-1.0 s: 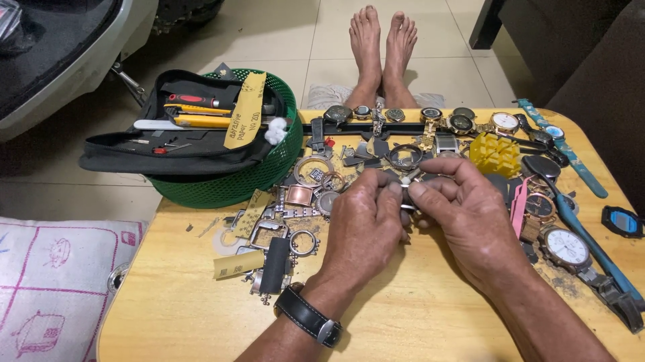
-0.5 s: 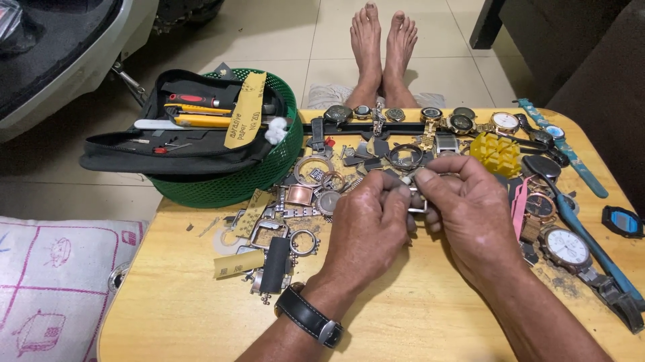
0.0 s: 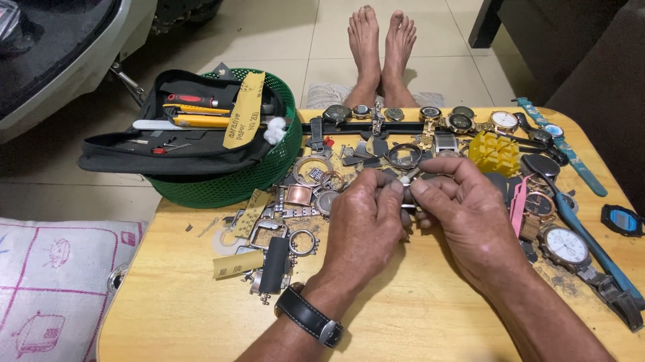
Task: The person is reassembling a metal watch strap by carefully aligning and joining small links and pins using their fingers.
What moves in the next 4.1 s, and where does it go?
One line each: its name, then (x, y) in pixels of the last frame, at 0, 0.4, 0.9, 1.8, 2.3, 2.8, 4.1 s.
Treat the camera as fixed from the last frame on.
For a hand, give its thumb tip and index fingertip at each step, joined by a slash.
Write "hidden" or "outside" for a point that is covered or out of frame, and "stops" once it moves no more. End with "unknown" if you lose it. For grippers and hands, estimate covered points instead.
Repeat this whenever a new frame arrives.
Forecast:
left hand: (400, 192)/(403, 191) (402, 194)/(405, 193) (401, 194)/(403, 189) (409, 197)/(406, 205) (400, 197)/(404, 188) (405, 200)/(405, 203) (409, 204)/(404, 190)
right hand: (421, 190)/(425, 166) (424, 187)/(425, 168) (422, 190)/(424, 162) (429, 185)/(434, 165) (423, 192)/(428, 164) (431, 182)/(434, 168) (425, 185)/(425, 174)

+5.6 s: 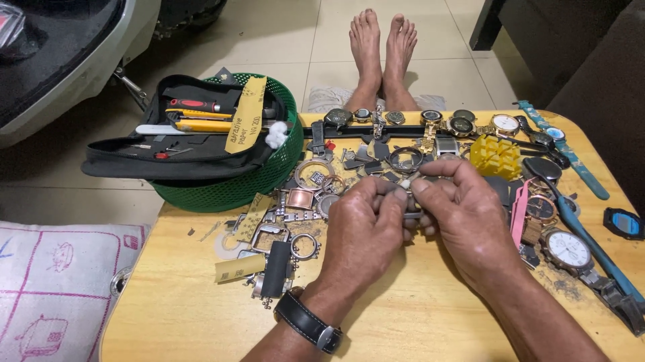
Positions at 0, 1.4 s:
small rectangular silver watch part: (412, 205) (401, 199)

